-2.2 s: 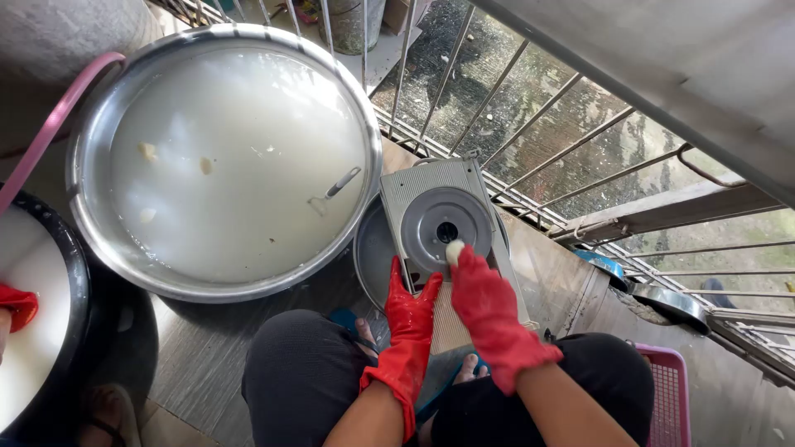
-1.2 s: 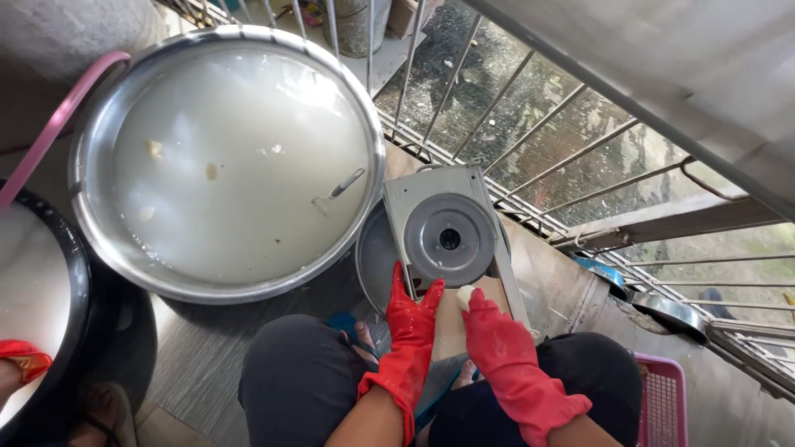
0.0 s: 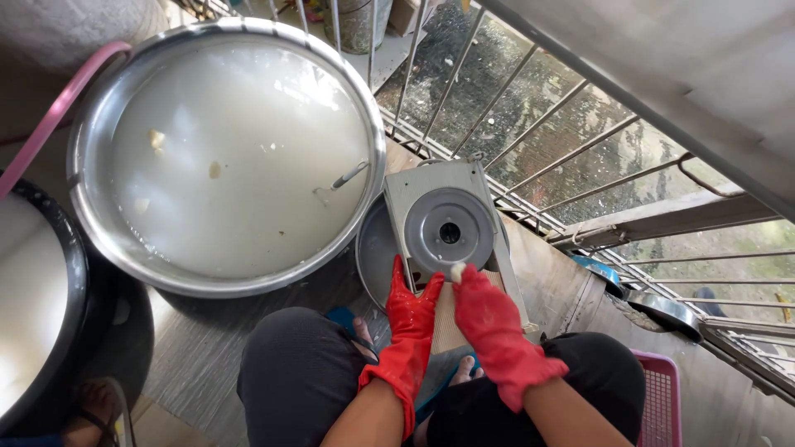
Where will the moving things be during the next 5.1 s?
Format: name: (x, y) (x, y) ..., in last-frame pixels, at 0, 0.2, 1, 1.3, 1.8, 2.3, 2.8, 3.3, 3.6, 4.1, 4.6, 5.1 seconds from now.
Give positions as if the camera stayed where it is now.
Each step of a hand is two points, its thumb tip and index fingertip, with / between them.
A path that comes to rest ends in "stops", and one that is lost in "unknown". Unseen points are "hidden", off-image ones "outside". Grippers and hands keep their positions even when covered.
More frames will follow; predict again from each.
right hand: (459, 288)/(462, 271) (464, 302)/(459, 281) (454, 272)/(457, 258) (462, 269)/(476, 234) (462, 271)/(459, 230) (454, 242)/(451, 202) (459, 238)/(454, 199) (465, 260)/(455, 219) (454, 240)/(444, 202) (449, 255)/(440, 218) (459, 272)/(447, 246) (444, 250)/(437, 220)

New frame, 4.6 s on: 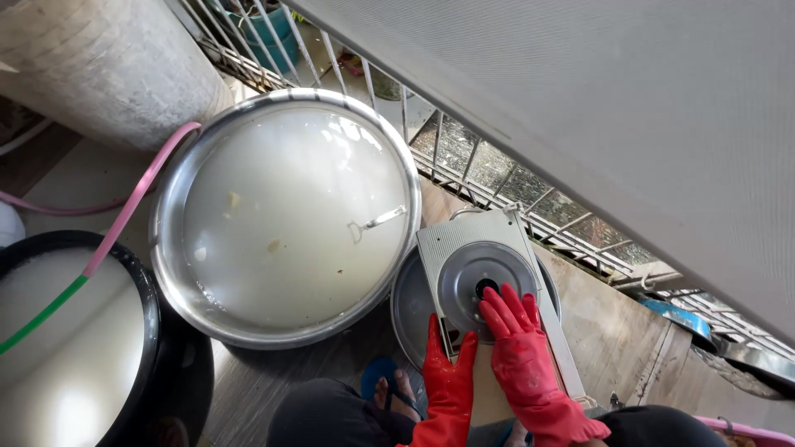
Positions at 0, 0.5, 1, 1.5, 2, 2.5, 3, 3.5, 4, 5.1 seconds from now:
small peeled white root piece: hidden hidden (502, 317) hidden hidden hidden (514, 349) (508, 368) (505, 362) (504, 357)
right hand: (498, 332)/(481, 305) (480, 307)/(471, 277) (527, 279)/(511, 242) (533, 336)/(512, 294) (513, 308)/(492, 272) (504, 280)/(491, 249) (528, 362)/(526, 345) (522, 390)/(521, 364) (518, 387)/(518, 361) (513, 386)/(509, 358)

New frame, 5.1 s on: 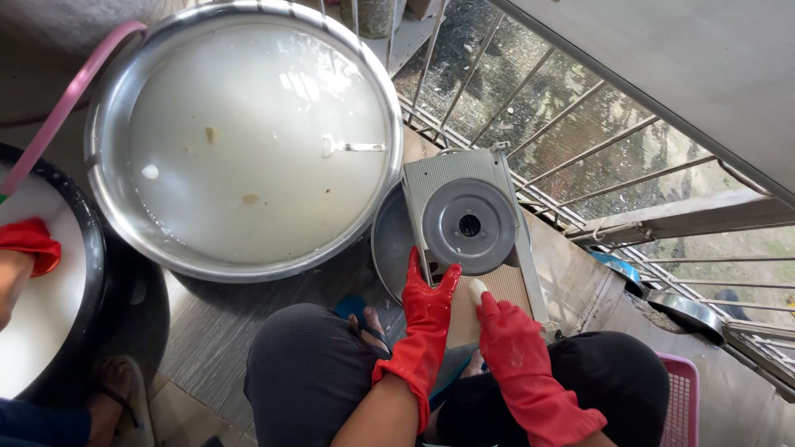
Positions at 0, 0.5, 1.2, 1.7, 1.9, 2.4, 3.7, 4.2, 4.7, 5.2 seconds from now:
small peeled white root piece: (478, 291) (472, 262) (474, 278) (473, 280) (471, 278) (473, 256) (483, 238) (476, 247) (474, 249) (476, 268)
gray roller blind: (691, 70) (691, 70) (691, 70) (636, 90) (653, 72) (694, 59) (720, 71) (717, 86) stops
left hand: (457, 263)/(412, 248) (461, 265)/(414, 249) (434, 254)/(391, 237) (488, 133)/(472, 136) (500, 91)/(488, 83) (525, 33)/(516, 33) (555, 20)/(554, 26) (520, 82)/(489, 35) (461, 252)/(407, 241) (461, 257)/(412, 243)
right hand: (482, 318)/(481, 293) (475, 284)/(476, 271) (485, 302)/(477, 288) (478, 304)/(481, 284) (476, 304)/(480, 277) (472, 277)/(479, 261) (481, 254)/(489, 244) (474, 264)/(480, 250) (474, 281)/(476, 265) (476, 288)/(475, 275)

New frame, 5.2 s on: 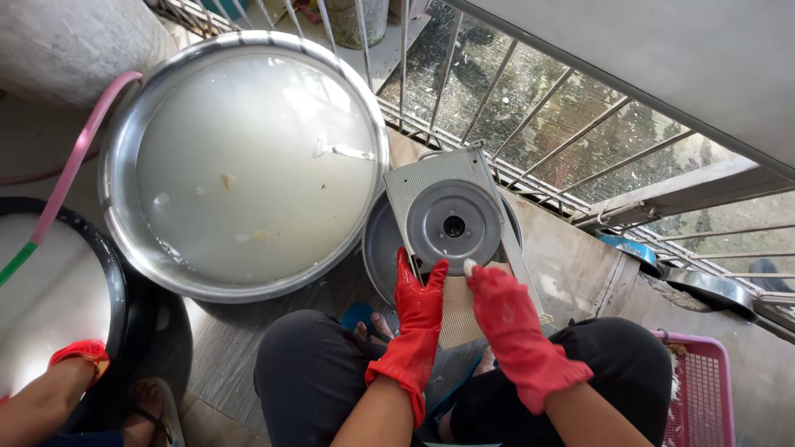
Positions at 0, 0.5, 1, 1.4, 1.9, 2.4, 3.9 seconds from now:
small peeled white root piece: (470, 266) (468, 278) (465, 251) (468, 252) (485, 260) hidden hidden
right hand: (472, 286)/(469, 273) (470, 296)/(468, 277) (470, 258)/(470, 259) (468, 267)/(471, 262) (486, 262)/(492, 263) (439, 255)/(441, 258) (685, 439)/(689, 432)

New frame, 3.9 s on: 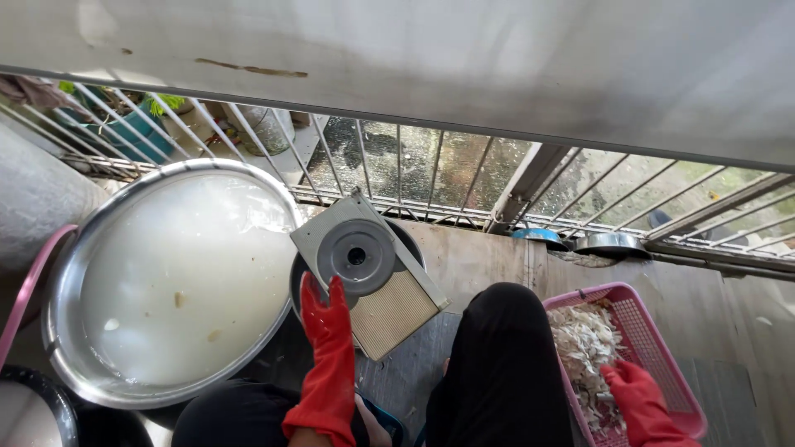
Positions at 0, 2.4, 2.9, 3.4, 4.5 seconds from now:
long tapered peeled white root: hidden hidden hidden (255, 287) (408, 282)
left hand: (336, 279)/(306, 275) (252, 239)/(237, 232) (291, 289)/(283, 284) (262, 292)/(258, 286) (380, 288)/(372, 274)

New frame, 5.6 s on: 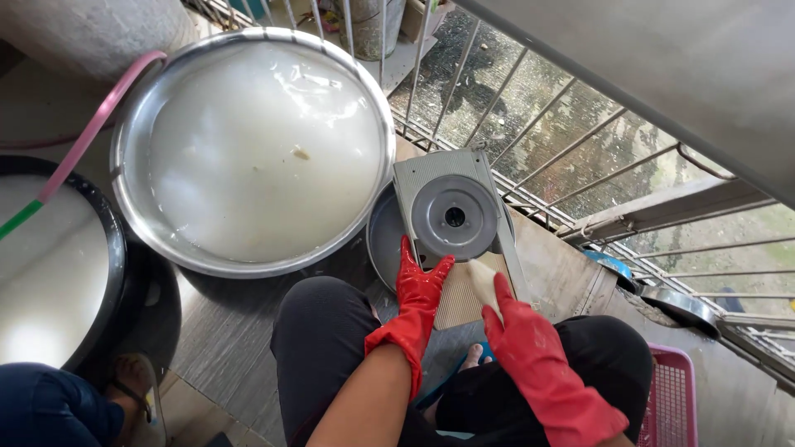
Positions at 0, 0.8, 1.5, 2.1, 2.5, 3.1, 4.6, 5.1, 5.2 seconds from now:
long tapered peeled white root: (486, 286) (485, 263) (476, 263) (474, 256) (477, 251) (474, 254) (473, 251) (473, 245) (483, 276)
right hand: (487, 309)/(498, 277) (486, 290)/(499, 254) (482, 284)/(486, 252) (477, 278)/(484, 247) (479, 272)/(487, 242) (477, 281)/(487, 244) (477, 273)/(484, 244) (475, 265)/(487, 234) (485, 298)/(495, 264)

